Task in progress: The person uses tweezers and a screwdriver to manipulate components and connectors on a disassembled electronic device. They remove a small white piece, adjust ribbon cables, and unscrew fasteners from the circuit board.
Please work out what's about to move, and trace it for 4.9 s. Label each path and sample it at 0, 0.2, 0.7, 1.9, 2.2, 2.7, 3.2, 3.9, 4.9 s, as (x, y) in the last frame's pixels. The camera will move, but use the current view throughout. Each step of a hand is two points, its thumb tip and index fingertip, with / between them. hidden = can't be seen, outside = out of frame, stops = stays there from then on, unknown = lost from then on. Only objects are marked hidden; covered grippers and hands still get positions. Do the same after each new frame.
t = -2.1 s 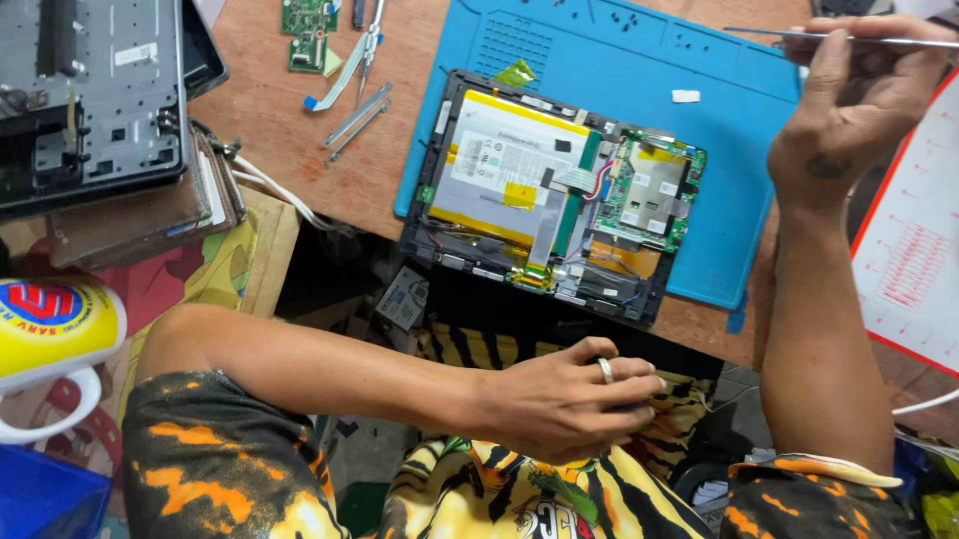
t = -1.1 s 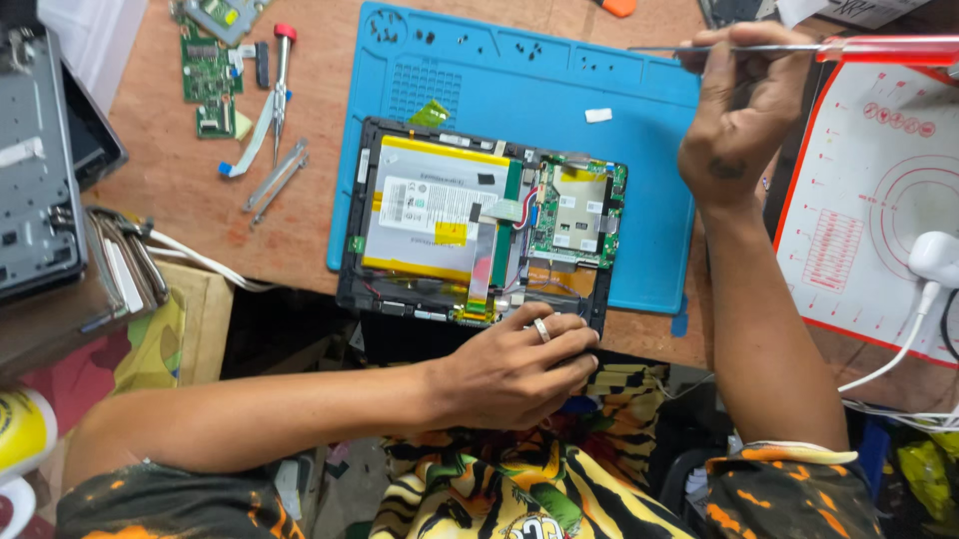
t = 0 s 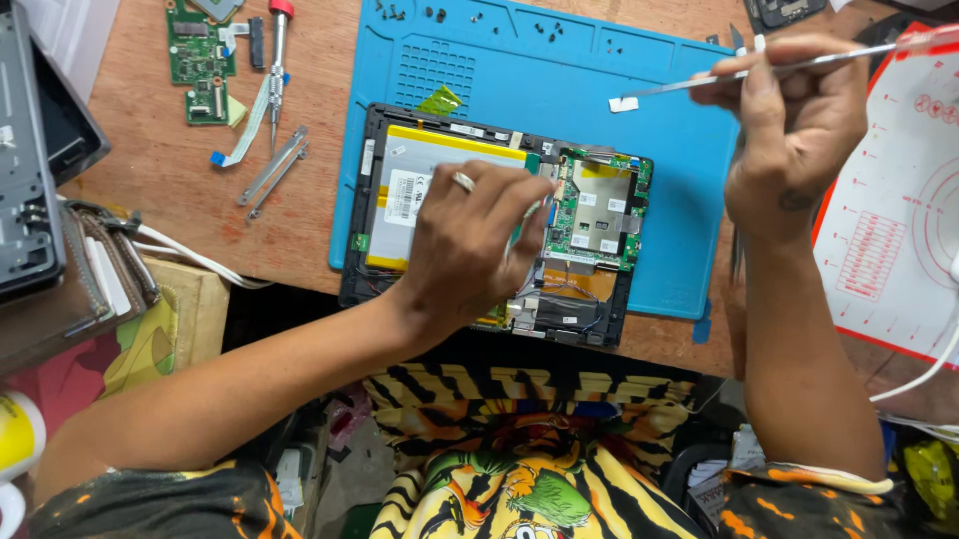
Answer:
long screwdriver with translucent red handle: (824, 60) (802, 89) (754, 118) (770, 199) (881, 110) (814, 94) (813, 91) (815, 91) (792, 111)
left hand: (538, 213)/(543, 188) (539, 192)/(523, 171) (557, 203)/(541, 185) (557, 237)/(555, 212) (555, 265)/(573, 217) (563, 288)/(576, 241) stops
right hand: (760, 64)/(776, 53) (738, 104)/(748, 93) (690, 139)/(700, 130) (672, 216)/(694, 191) (788, 121)/(811, 111) (729, 119)/(745, 116) (729, 117)/(745, 117) (733, 114)/(746, 113) (711, 133)/(717, 130)

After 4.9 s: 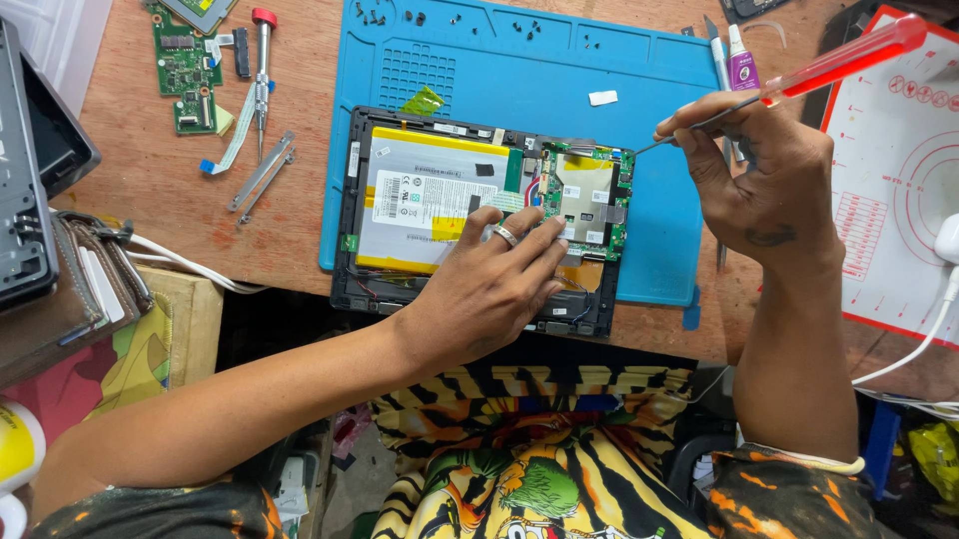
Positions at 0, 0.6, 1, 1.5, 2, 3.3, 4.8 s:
long screwdriver with translucent red handle: (761, 97) (766, 90) (741, 84) (766, 84) (759, 88) (762, 94) (713, 196)
right hand: (684, 123)/(690, 120) (683, 119)/(696, 116) (667, 126)/(696, 117) (685, 118)/(703, 114) (681, 120)/(692, 113) (678, 123)/(693, 113) (704, 233)/(729, 207)

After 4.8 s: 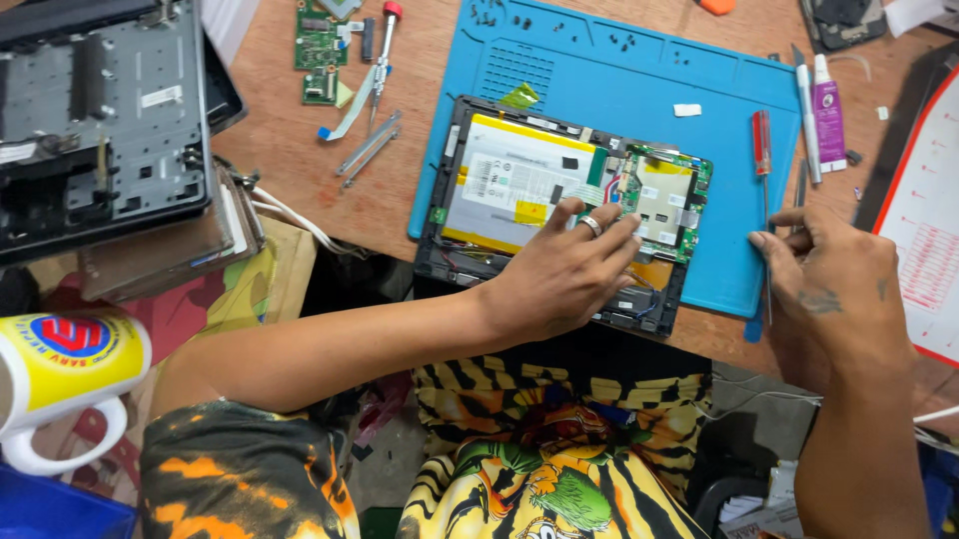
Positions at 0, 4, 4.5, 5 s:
silver precision screwdriver with red cap: (382, 67) (800, 63) (863, 86) (819, 108)
left hand: (625, 279)/(629, 237) outside (645, 272)/(654, 228) (631, 301)/(650, 249)
right hand: (754, 235)/(778, 214) (808, 85)/(832, 84) (914, 80)/(887, 85) (787, 107)/(883, 60)

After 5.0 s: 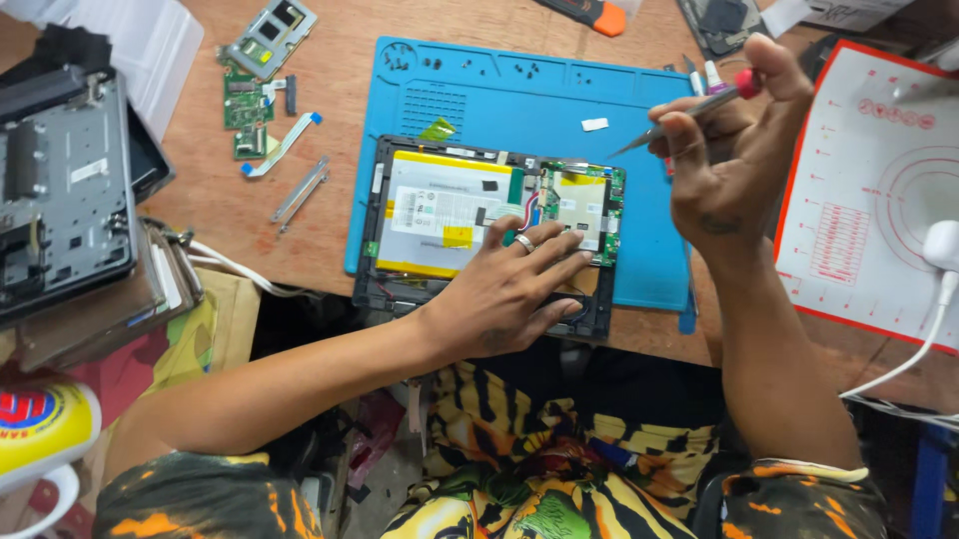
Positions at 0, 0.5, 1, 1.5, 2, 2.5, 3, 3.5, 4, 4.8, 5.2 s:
silver precision screwdriver with red cap: (689, 115) (659, 129) (656, 130) (652, 136) (648, 150) (648, 148) (648, 146) (657, 144) (657, 149) (657, 145) (643, 149)
right hand: (671, 117)/(744, 67) (639, 128)/(686, 78) (633, 130)/(664, 91) (628, 136)/(654, 96) (631, 150)/(643, 112) (632, 148)/(644, 107) (608, 148)/(641, 108) (630, 148)/(660, 120) (636, 146)/(660, 123) (638, 145)/(662, 120) (616, 152)/(649, 125)

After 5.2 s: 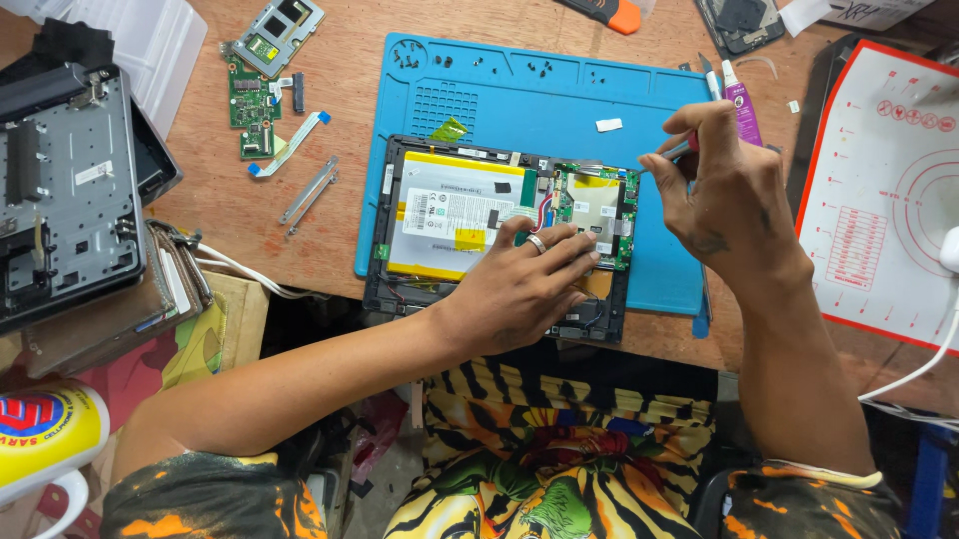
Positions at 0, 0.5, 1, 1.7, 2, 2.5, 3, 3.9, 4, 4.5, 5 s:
silver precision screwdriver with red cap: (674, 151) (688, 54) (674, 57) (671, 70) (680, 71) (704, 134) (659, 174) (652, 184) (655, 187) (645, 203) (652, 203)
left hand: (579, 299)/(594, 257) (583, 302)/(595, 260) (582, 303)/(596, 258) (583, 304)/(595, 262) (586, 304)/(598, 260) (567, 231)/(560, 219) (566, 228)/(561, 206) (560, 223)/(557, 219) (561, 223)/(556, 222) (562, 226)/(553, 228) (567, 232)/(558, 203)
right hand: (644, 153)/(683, 126) (668, 60)/(706, 20) (656, 62)/(689, 18) (655, 78)/(682, 41) (661, 72)/(692, 38) (682, 131)/(729, 85) (646, 176)/(681, 132) (633, 191)/(674, 147) (631, 195)/(674, 151) (617, 214)/(665, 165) (621, 214)/(672, 167)

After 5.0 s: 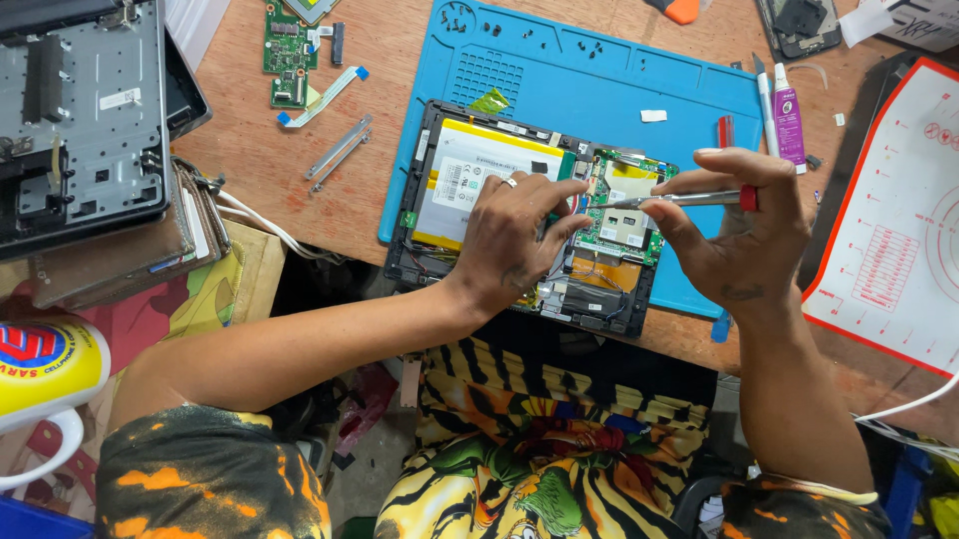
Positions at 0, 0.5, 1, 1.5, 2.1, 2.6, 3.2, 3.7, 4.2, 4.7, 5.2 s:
silver precision screwdriver with red cap: (682, 201) (732, 233) (723, 255) (713, 250) (697, 249) (693, 247) (685, 243) (688, 243) (688, 242) (790, 170) (699, 64)
left hand: (589, 220)/(584, 190) (574, 242)/(592, 224) (554, 267)/(595, 246) (557, 267)/(595, 248) (557, 267)/(593, 248) (557, 266)/(595, 246) (557, 266)/(594, 248) (558, 269)/(597, 248) (555, 267)/(593, 247) (560, 267)/(596, 244) (560, 267)/(608, 235)
right hand: (648, 208)/(709, 166) (688, 227)/(762, 198) (693, 253)/(745, 221) (677, 251)/(722, 210) (659, 234)/(674, 188) (653, 238)/(668, 207) (667, 230)/(673, 213) (665, 235)/(673, 212) (661, 251)/(685, 222) (729, 182)/(769, 150) (684, 63)/(707, 55)

